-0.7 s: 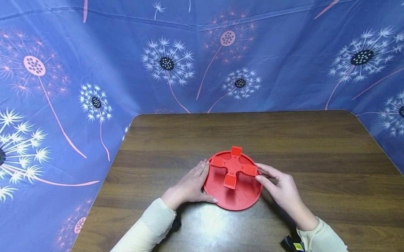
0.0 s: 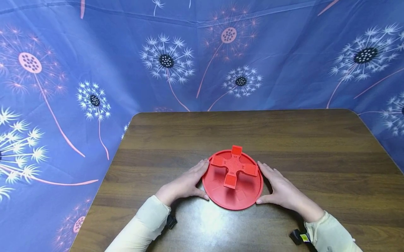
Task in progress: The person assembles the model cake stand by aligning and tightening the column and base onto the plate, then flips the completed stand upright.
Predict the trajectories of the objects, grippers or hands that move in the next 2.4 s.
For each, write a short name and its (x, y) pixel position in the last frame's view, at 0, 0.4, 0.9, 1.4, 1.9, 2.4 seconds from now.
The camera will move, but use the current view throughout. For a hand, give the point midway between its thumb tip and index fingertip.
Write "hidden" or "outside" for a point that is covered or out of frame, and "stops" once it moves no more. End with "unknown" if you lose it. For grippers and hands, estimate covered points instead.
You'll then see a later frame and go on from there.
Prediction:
red model cake stand: (233, 178) (233, 177) (235, 176) (237, 168) (237, 160) (235, 156)
left hand: (213, 181) (213, 181) (213, 176) (210, 168) (209, 162) (205, 161)
right hand: (261, 184) (261, 183) (265, 182) (270, 173) (275, 167) (277, 168)

